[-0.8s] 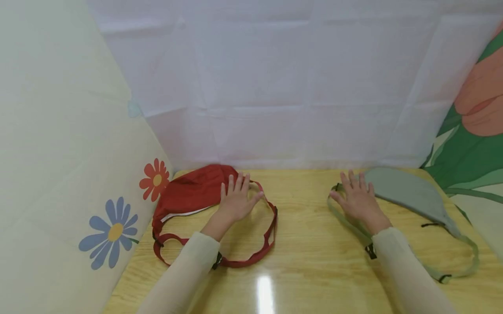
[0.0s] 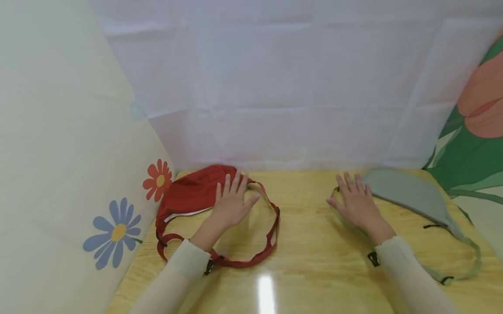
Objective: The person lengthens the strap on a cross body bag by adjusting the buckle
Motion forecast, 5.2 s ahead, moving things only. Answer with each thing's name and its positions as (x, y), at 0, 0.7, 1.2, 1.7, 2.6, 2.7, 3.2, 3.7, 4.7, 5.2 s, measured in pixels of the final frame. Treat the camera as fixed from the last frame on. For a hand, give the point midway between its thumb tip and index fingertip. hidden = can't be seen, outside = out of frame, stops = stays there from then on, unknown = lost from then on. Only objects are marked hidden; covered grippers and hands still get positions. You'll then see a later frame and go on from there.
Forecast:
left hand: (237, 183) (247, 200) (255, 214) (258, 225) (253, 239) (252, 241) (245, 239) (229, 220) (207, 210) (217, 205)

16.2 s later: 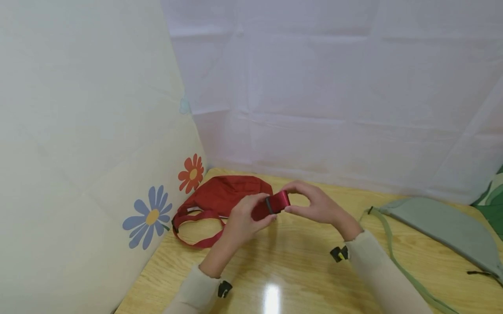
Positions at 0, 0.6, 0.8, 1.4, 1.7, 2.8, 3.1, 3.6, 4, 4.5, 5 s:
left hand: (256, 205) (258, 206) (255, 206) (256, 206) (257, 205) (252, 207) (254, 206) (247, 207) (242, 209) (242, 211) (243, 214)
right hand: (265, 200) (264, 203) (271, 197) (266, 199) (263, 203) (268, 200) (261, 204) (273, 199) (281, 198) (269, 204) (252, 214)

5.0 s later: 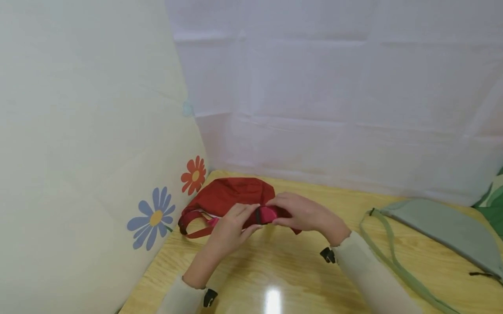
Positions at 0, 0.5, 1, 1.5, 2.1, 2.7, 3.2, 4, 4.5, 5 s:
left hand: (245, 215) (237, 214) (227, 215) (228, 214) (230, 214) (231, 214) (225, 218) (225, 222) stops
right hand: (253, 215) (264, 209) (270, 204) (263, 207) (247, 212) (240, 214) (242, 215) (242, 228) (248, 221) (239, 212)

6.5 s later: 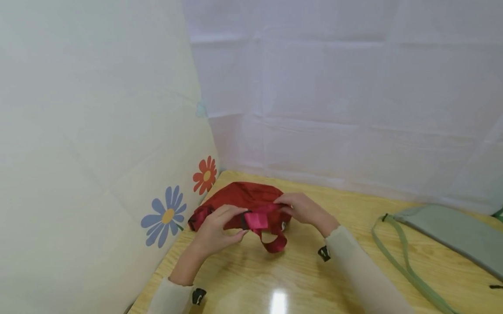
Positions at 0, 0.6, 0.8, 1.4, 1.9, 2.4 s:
right hand: (260, 207) (278, 199) (280, 199) (268, 205) (246, 213) (266, 201)

